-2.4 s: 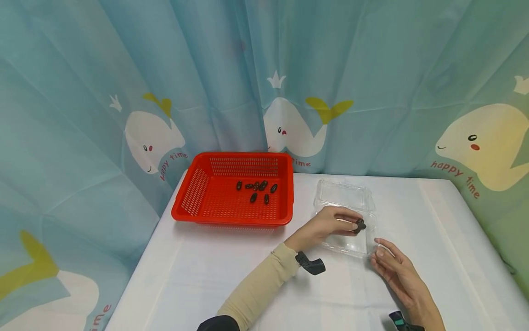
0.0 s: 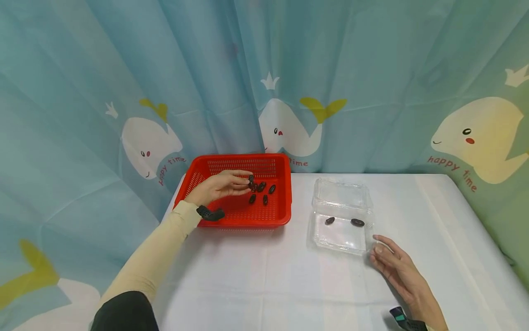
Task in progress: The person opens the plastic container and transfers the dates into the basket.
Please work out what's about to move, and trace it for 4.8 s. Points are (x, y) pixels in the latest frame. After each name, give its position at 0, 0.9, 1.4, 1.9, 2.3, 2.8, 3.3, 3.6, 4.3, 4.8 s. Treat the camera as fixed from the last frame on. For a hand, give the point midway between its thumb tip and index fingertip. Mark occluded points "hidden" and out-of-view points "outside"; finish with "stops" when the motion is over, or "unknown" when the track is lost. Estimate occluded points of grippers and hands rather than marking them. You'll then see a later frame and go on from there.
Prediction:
dark oval date: (251, 182) (247, 189) (246, 196) stops
left hand: (249, 177) (245, 185) (244, 191) (244, 193) (244, 194) (244, 189) (259, 183) (272, 184) (301, 194) (322, 210)

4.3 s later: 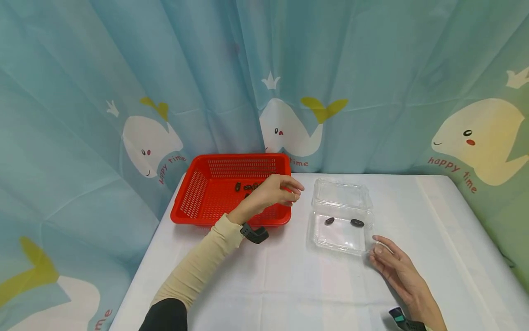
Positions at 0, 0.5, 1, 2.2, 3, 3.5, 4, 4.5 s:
small dark brown date: (329, 221) (329, 221) (329, 221) hidden (342, 227) (348, 217) (340, 202) (317, 186)
left hand: (301, 194) (321, 210) (337, 218) (331, 226) (341, 230) (349, 221) (341, 205) (319, 189)

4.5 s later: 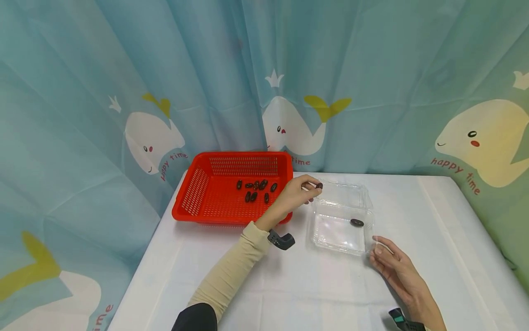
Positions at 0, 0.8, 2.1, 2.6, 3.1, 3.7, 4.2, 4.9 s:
small dark brown date: (319, 186) (269, 174) (228, 178) (232, 182) stops
left hand: (321, 188) (271, 175) (223, 182) (231, 183) (231, 184) (237, 175) (251, 171) (280, 178)

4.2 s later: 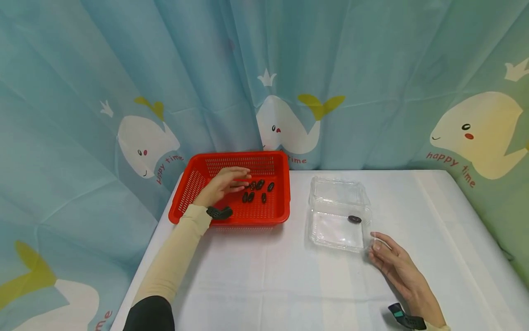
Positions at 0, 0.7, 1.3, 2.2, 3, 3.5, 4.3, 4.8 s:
left hand: (247, 172) (276, 177) (304, 187) (338, 212) (352, 223) (358, 223) (365, 226) (367, 223)

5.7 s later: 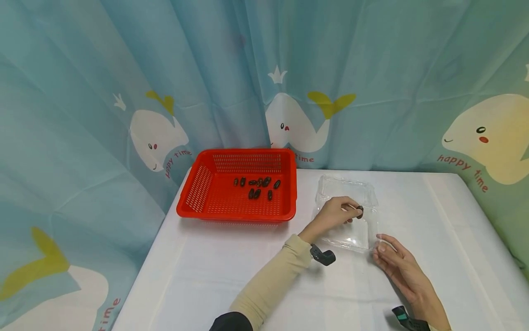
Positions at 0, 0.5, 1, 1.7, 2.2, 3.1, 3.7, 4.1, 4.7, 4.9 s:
dark oval date: (360, 211) (342, 197) (320, 181) (282, 173) (262, 175) (241, 188) (241, 191) (240, 193) stops
left hand: (362, 211) (344, 196) (322, 179) (282, 169) (262, 172) (240, 186) (240, 187) (240, 189) stops

